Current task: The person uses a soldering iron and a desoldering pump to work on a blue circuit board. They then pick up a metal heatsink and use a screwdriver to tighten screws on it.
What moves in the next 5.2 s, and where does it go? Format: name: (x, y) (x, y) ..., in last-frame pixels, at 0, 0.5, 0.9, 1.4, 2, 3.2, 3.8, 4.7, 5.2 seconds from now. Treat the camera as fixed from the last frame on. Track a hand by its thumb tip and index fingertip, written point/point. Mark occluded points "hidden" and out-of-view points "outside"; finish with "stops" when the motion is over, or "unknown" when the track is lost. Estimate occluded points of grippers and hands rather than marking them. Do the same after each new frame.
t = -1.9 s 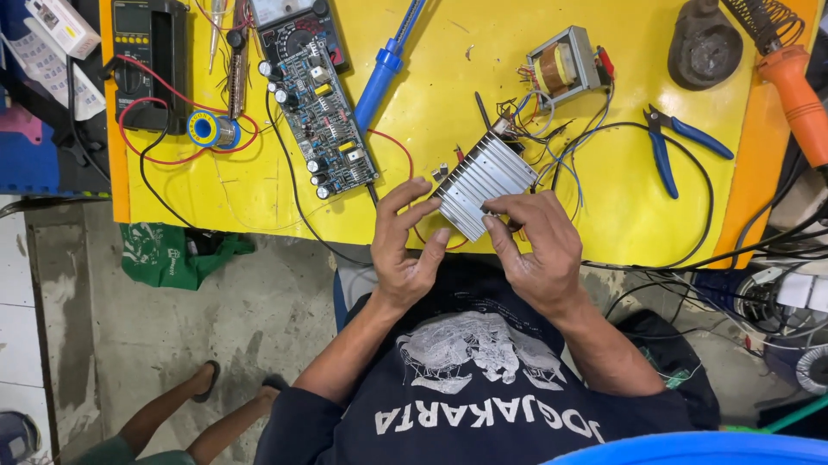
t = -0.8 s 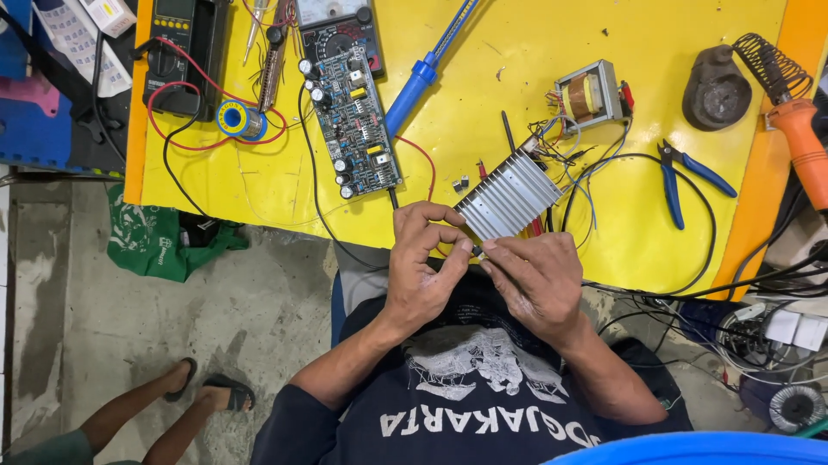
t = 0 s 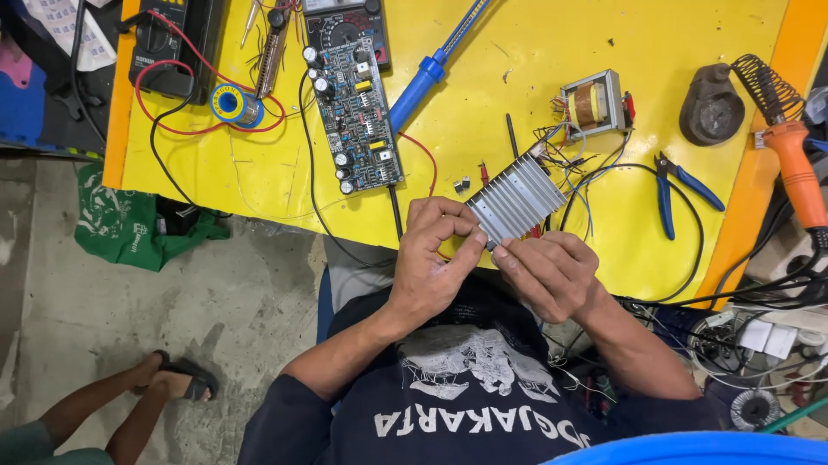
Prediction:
small black component: (492, 245) (500, 227) (490, 213) (515, 222) (509, 205) (525, 228) (496, 249) (500, 230) (497, 219)
left hand: (482, 235)/(483, 242) (492, 266)/(460, 192) (499, 263)/(464, 190) (482, 246)/(450, 188) (500, 242)/(460, 173) (510, 267)/(468, 194) (488, 249)/(490, 243) (481, 223)/(483, 206) (473, 216)/(477, 191)
right hand: (503, 257)/(495, 256) (509, 234)/(506, 235) (494, 223)/(493, 219) (520, 229)/(522, 220) (537, 209)/(537, 203) (534, 235)/(536, 229) (499, 259)/(501, 257) (505, 231)/(512, 229) (500, 221)/(507, 217)

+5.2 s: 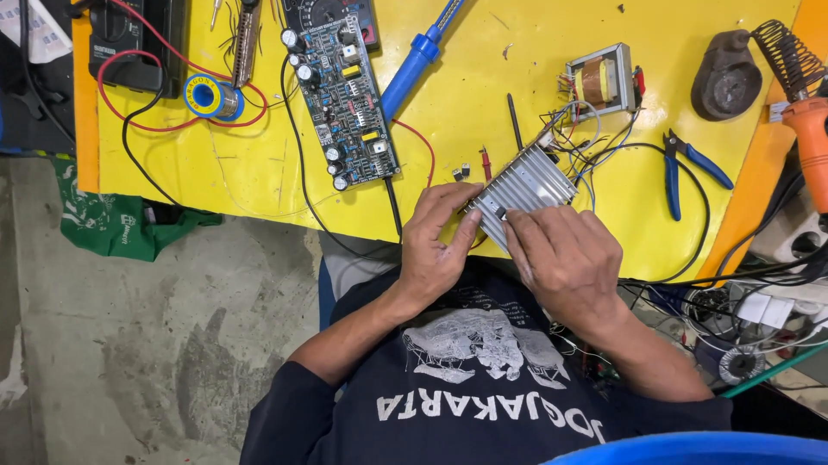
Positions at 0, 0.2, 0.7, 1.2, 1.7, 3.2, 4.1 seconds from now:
finned aluminium heatsink: (523, 196) (521, 198) (522, 198) (522, 197) (520, 193) (488, 163) (493, 172)
red-handled screwdriver: (519, 139) (519, 139) (519, 139) (519, 139) (519, 139) (605, 248) (536, 283)
small black component: (501, 213) (500, 215) (498, 207) (498, 207) (498, 207) (498, 207) (473, 178)
left hand: (477, 215)/(481, 188) (476, 214)/(480, 189) (475, 212)/(482, 187) (475, 203)/(484, 182) (527, 248)/(485, 177) (471, 210)/(441, 122) (480, 226)/(447, 131)
right hand: (506, 221)/(513, 216) (510, 218)/(517, 221) (524, 232)/(523, 227) (579, 230)/(566, 224) (680, 187)/(713, 169) (591, 237)/(623, 230) (505, 257)/(519, 254)

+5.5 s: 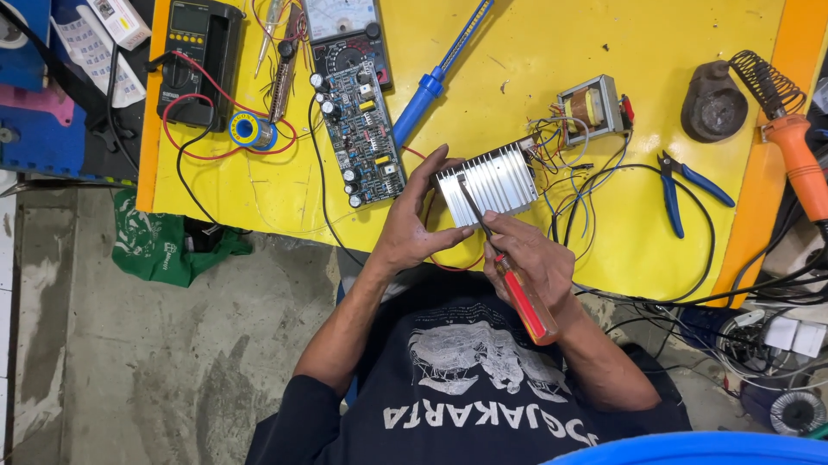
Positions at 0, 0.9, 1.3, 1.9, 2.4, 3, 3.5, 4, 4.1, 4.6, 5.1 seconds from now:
red-handled screwdriver: (505, 266) (520, 282) (525, 286) (523, 278) (510, 268) (511, 263) (517, 274) (509, 259) (512, 256) (517, 270) (522, 276)
left hand: (473, 233)/(445, 148) (479, 244)/(455, 164) (480, 241)/(455, 160) (478, 237)/(452, 153) (471, 227)/(443, 143) (472, 221)/(444, 140) (474, 230)/(447, 147) (479, 238)/(454, 152) stops
right hand: (467, 234)/(487, 228) (496, 264)/(510, 261) (494, 263)/(512, 262) (499, 261)/(511, 256) (488, 248)/(500, 243) (488, 246)/(500, 241) (494, 256)/(506, 251) (487, 243)/(497, 231) (489, 241)/(499, 229) (491, 252)/(505, 246) (497, 259)/(508, 254)

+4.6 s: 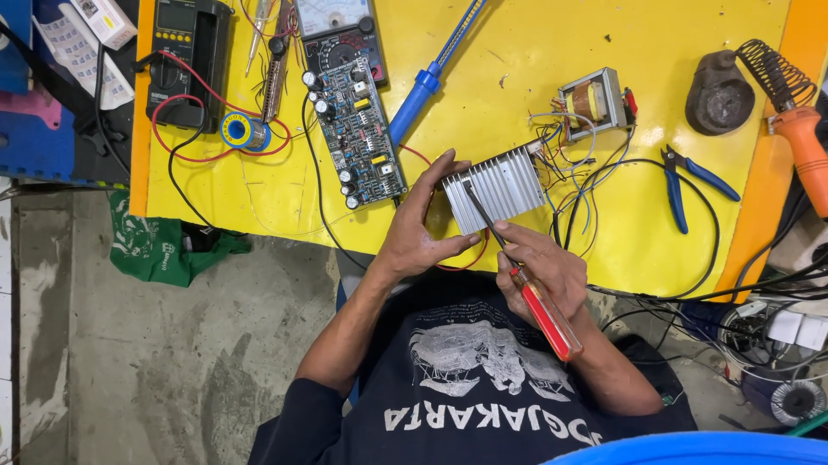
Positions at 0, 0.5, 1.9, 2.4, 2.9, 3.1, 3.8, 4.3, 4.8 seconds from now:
finned aluminium heatsink: (493, 190) (492, 190) (516, 207) (511, 207) (506, 205) (504, 204) (503, 204) (492, 194) (490, 194)
red-handled screwdriver: (519, 275) (524, 282) (623, 272) (606, 308) (551, 300) (547, 296) (542, 296) (526, 291) (518, 281)
small black component: (467, 183) (466, 183) (484, 210) (484, 210) (478, 206) (476, 205) (474, 205) (464, 192) (462, 194)
left hand: (479, 241)/(452, 152) (478, 240)/(451, 152) (519, 257)/(474, 202) (512, 255)/(467, 198) (508, 255)/(463, 196) (506, 254)/(461, 193) (504, 255)/(460, 195) (490, 246)/(449, 180) (490, 250)/(448, 181)
right hand: (492, 257)/(506, 251) (498, 265)/(510, 259) (590, 263)/(592, 253) (537, 269)/(572, 280) (505, 262)/(525, 273) (501, 257)/(519, 271) (498, 256)/(521, 265) (483, 251)/(506, 258) (478, 246)/(498, 255)

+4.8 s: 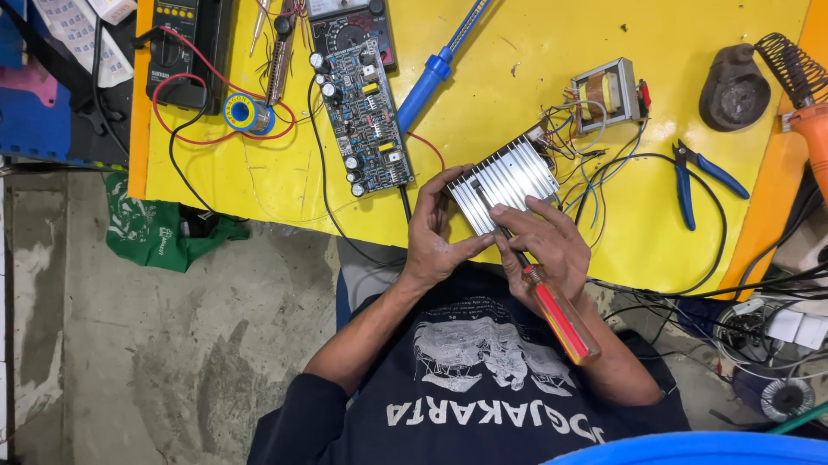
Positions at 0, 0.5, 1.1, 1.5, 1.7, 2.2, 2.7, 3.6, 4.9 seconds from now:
finned aluminium heatsink: (502, 185) (503, 186) (512, 193) (518, 196) (518, 196) (524, 193) (527, 193) (523, 195) (520, 197)
red-handled screwdriver: (530, 274) (528, 274) (595, 277) (572, 287) (566, 281) (552, 281) (558, 279) stops
small black component: (475, 183) (474, 185) (482, 193) (487, 201) (486, 199) hidden hidden (488, 197) (487, 198)
left hand: (500, 241)/(459, 170) (499, 242)/(460, 172) (510, 250)/(466, 182) (522, 253)/(468, 199) (520, 251)/(464, 199) (516, 244)/(487, 194) (518, 243)/(487, 193) (515, 244)/(470, 177) (518, 247)/(481, 186)
right hand: (490, 237)/(512, 246) (490, 235)/(509, 244) (529, 242)/(555, 252) (518, 244)/(543, 255) (516, 241)/(539, 249) (507, 243)/(532, 251) stops

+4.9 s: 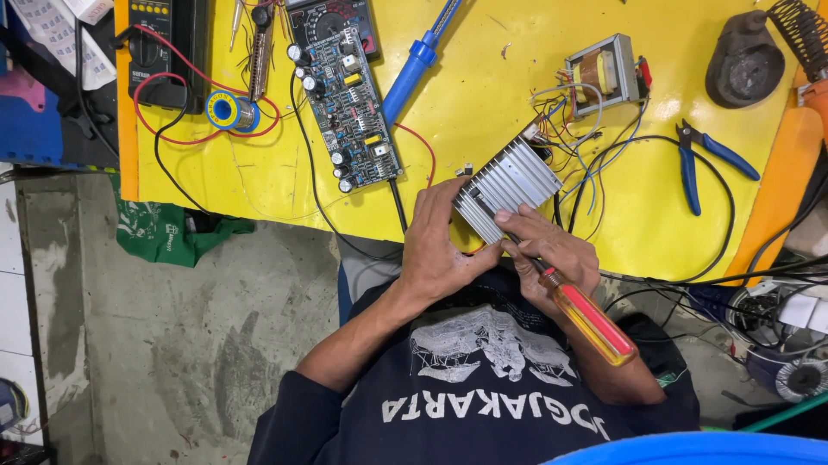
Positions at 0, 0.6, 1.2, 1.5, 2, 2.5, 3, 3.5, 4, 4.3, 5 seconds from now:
left hand: (506, 242)/(467, 180) (505, 242)/(466, 180) (504, 242)/(467, 180) (504, 242)/(468, 179) (503, 243)/(464, 175) (501, 239)/(459, 166) (501, 236)/(468, 177) (491, 229)/(467, 178) (471, 191)/(473, 182) (475, 187)/(473, 179) (468, 183)/(472, 176)

